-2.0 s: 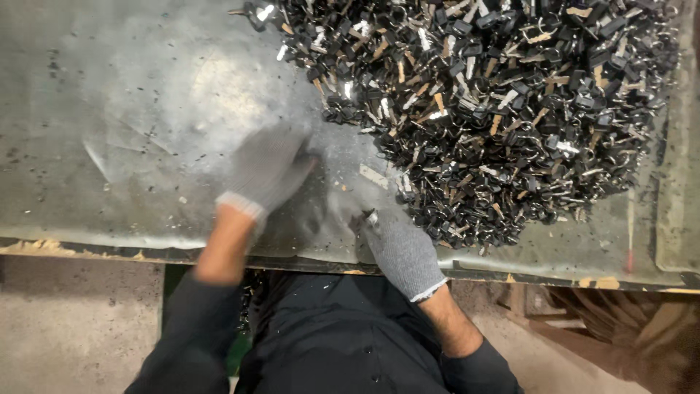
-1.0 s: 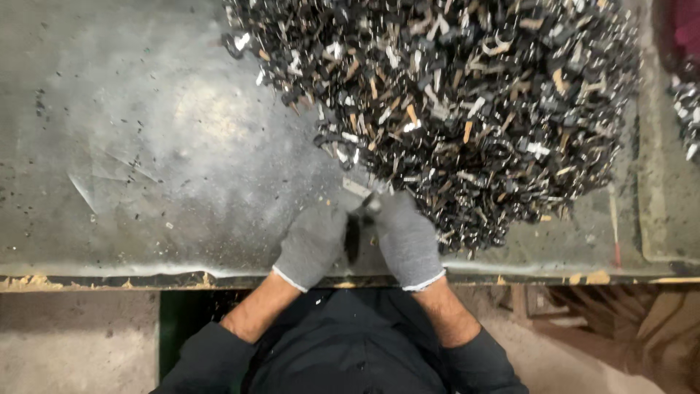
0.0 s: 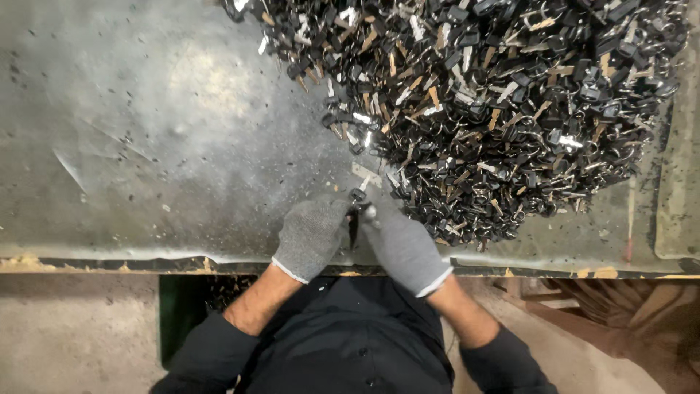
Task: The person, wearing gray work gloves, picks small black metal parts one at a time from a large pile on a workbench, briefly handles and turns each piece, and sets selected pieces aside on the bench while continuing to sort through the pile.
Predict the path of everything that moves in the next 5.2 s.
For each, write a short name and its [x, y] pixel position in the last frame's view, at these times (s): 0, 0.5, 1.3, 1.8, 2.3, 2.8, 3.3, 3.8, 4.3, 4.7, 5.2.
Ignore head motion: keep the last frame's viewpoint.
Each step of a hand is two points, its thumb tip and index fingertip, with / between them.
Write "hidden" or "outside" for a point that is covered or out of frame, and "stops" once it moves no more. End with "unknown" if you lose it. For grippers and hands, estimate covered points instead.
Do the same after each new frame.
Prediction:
black-headed keys on a ring: [358, 198] [363, 198] [363, 202] [373, 202] [351, 197] [354, 198] [356, 211] [367, 199] [360, 204] [359, 197] [359, 195]
left hand: [344, 222]/[345, 207] [343, 219]/[356, 201] [346, 229]/[343, 217] [360, 212]/[367, 193] [343, 219]/[343, 208] [344, 225]/[347, 213] [346, 220]/[347, 206] [348, 215]/[350, 204] [343, 219]/[348, 206] [343, 217]/[353, 207] [339, 216]/[348, 200]
right hand: [370, 230]/[374, 206] [375, 228]/[378, 208] [353, 235]/[358, 227] [380, 223]/[393, 219] [359, 232]/[362, 213] [371, 236]/[373, 225] [362, 234]/[373, 219] [367, 230]/[369, 211] [376, 222]/[379, 214] [370, 232]/[376, 228] [359, 223]/[370, 212]

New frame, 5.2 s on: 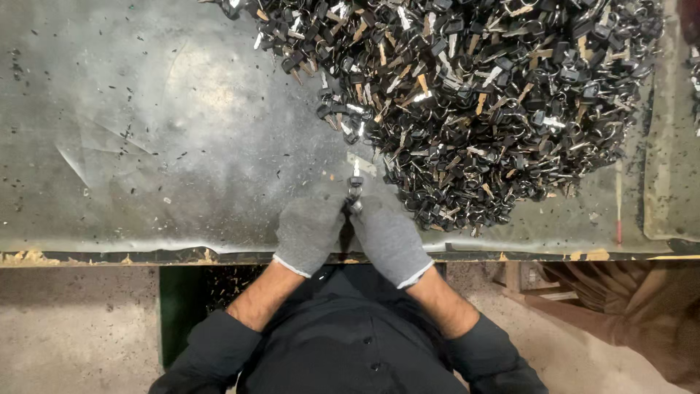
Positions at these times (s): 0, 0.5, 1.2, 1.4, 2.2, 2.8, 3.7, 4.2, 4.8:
black-headed keys on a ring: [352, 131] [352, 131] [352, 131] [353, 135] [349, 195] [351, 191] [354, 187] [353, 187] [353, 202]
left hand: [336, 208]/[345, 192] [337, 215]/[353, 195] [302, 225]/[314, 216] [361, 146]/[350, 110] [339, 212]/[340, 201] [344, 207]/[342, 200] [342, 212]/[344, 199] [337, 209]/[342, 185] [344, 213]/[342, 195]
right hand: [356, 215]/[366, 204] [367, 222]/[370, 214] [367, 233]/[371, 215] [356, 223]/[362, 188] [361, 223]/[372, 192] [376, 213]/[377, 194] [362, 214]/[368, 181] [367, 216]/[379, 195] [372, 228]/[374, 207]

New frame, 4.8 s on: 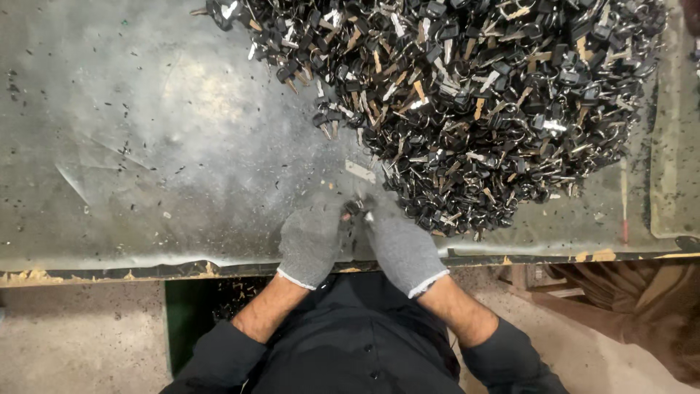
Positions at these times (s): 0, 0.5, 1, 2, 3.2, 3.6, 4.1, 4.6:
black-headed keys on a ring: [326, 123] [326, 123] [326, 123] [326, 123] [358, 182] [343, 203] [340, 199] [340, 193]
left hand: [345, 219]/[342, 201] [343, 224]/[341, 215] [348, 209]/[361, 189] [341, 216]/[343, 206] [355, 192]/[358, 195] [340, 208]/[336, 198] [342, 214]/[331, 163] [340, 214]/[327, 181]
right hand: [374, 232]/[375, 211] [363, 219]/[378, 203] [355, 248]/[366, 235] [369, 214]/[368, 203] [367, 238]/[379, 199] [366, 229]/[363, 214] [368, 223]/[363, 194] [365, 206]/[377, 197]

